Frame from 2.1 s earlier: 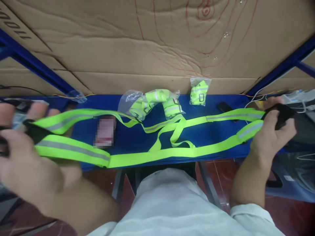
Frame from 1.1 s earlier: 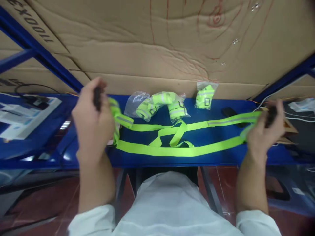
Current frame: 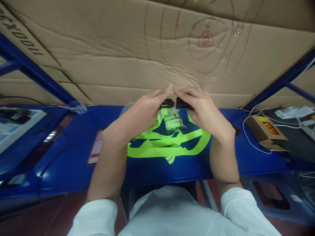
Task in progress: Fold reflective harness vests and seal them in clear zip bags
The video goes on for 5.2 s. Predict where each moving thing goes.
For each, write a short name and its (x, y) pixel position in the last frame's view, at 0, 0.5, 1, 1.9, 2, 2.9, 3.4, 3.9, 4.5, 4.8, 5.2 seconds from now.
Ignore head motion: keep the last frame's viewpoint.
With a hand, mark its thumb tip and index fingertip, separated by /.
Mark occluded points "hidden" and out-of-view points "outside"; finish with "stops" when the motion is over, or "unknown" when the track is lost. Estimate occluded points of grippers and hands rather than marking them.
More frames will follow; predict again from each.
neon green reflective harness vest: (168, 139) (168, 138) (169, 140) (168, 120) (167, 120) (166, 122) (164, 118) (165, 121) (171, 122) (174, 121) (172, 128)
left hand: (154, 109)/(177, 87) (155, 109)/(177, 85) (159, 110)/(181, 85) (169, 75)/(159, 94) (168, 73)/(158, 93) (173, 82)/(170, 77) (172, 83)/(170, 79) (177, 94)/(171, 81) (190, 106)/(186, 98) (191, 119)/(190, 102) (186, 122)/(185, 112)
right hand: (187, 107)/(168, 95) (186, 108)/(166, 97) (183, 108)/(164, 94) (173, 104)/(177, 71) (173, 101)/(174, 75) (179, 84)/(176, 85) (174, 87)/(175, 87) (174, 89)/(171, 82) (184, 84)/(180, 82) (192, 80)/(191, 92) (181, 92)/(179, 95)

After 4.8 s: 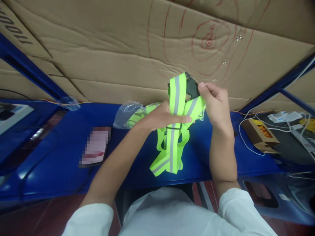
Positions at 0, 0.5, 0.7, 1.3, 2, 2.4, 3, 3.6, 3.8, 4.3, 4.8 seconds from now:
neon green reflective harness vest: (176, 123) (172, 129) (169, 127) (181, 121) (169, 126) (176, 119) (170, 122) (180, 112) (183, 107) (188, 109) (173, 113)
left hand: (194, 122)/(192, 104) (187, 124)/(186, 114) (184, 122)/(183, 115) (196, 126)/(196, 121) (188, 121)/(186, 121) (189, 127)/(191, 120) (186, 125)/(184, 122) (185, 124)/(186, 111) (191, 127)/(189, 115) (191, 130)/(190, 119) (184, 124)/(183, 111)
right hand: (197, 82)/(194, 94) (184, 94)/(180, 97) (179, 108)/(179, 106) (189, 91)/(196, 101) (173, 113)/(172, 98) (180, 98)/(181, 90) (172, 120)/(168, 97) (180, 103)/(183, 81) (186, 92)/(189, 78) (199, 83)/(189, 96) (172, 116)/(170, 92)

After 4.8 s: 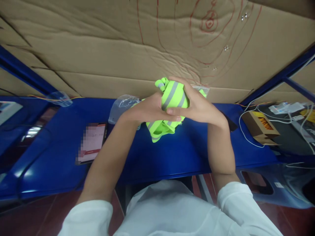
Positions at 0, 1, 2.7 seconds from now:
neon green reflective harness vest: (170, 106) (183, 91) (210, 70)
right hand: (168, 110)/(166, 83) (190, 100)/(188, 65) (233, 80)/(252, 46)

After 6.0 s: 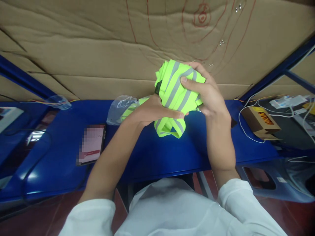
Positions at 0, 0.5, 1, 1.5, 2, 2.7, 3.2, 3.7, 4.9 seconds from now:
neon green reflective harness vest: (177, 93) (162, 100) (170, 94) (169, 92) (164, 97) (161, 82) (173, 78) (184, 71) (175, 99)
clear plastic zip bag: (121, 109) (121, 109) (121, 109) (121, 109) (121, 109) (121, 109) (121, 109) hidden (146, 97)
left hand: (186, 116)/(184, 104) (177, 113)/(177, 102) (184, 108)/(183, 100) (172, 105)/(166, 96) (169, 107)/(166, 79) (151, 71)/(153, 74) (129, 75)/(124, 76) unknown
right hand: (179, 76)/(179, 69) (163, 99)/(158, 88) (174, 78)/(177, 62) (170, 81)/(168, 85) (159, 83)/(156, 93) (151, 92)/(155, 63) (169, 81)/(176, 57) (179, 76)/(188, 45) (169, 95)/(166, 84)

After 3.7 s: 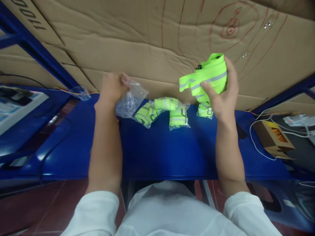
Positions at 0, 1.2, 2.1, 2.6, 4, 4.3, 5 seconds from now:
neon green reflective harness vest: (209, 79) (195, 104) (191, 109) (190, 108) (192, 92) (180, 94) (182, 96)
clear plastic zip bag: hidden (174, 100) (161, 94) (161, 90) (155, 88) (154, 92) (159, 95)
right hand: (204, 83)/(218, 56) (192, 100)/(188, 88) (186, 103)/(182, 93) (184, 93)/(191, 94) (190, 87)/(191, 83) (188, 89)/(179, 84) (183, 100)/(176, 86)

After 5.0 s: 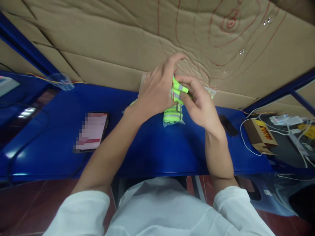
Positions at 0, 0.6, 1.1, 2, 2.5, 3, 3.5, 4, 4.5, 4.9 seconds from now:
neon green reflective harness vest: (178, 90) (178, 98) (159, 102) (173, 121) (172, 123) (169, 121) (164, 121) (165, 125) (163, 123) (161, 123)
clear plastic zip bag: (153, 85) (168, 96) (161, 102) (173, 119) (173, 121) (170, 119) (165, 119) (165, 120) (164, 120) (162, 120)
left hand: (180, 92)/(185, 57) (181, 96)/(189, 67) (189, 116)/(198, 84) unknown
right hand: (179, 94)/(172, 79) (172, 106)/(168, 94) (177, 117)/(181, 119) (187, 118)/(181, 117) (187, 123)/(184, 120) (188, 118)/(186, 114) (172, 125)/(174, 123) (172, 119)/(174, 115) (180, 114)/(179, 109) (179, 115)/(182, 115)

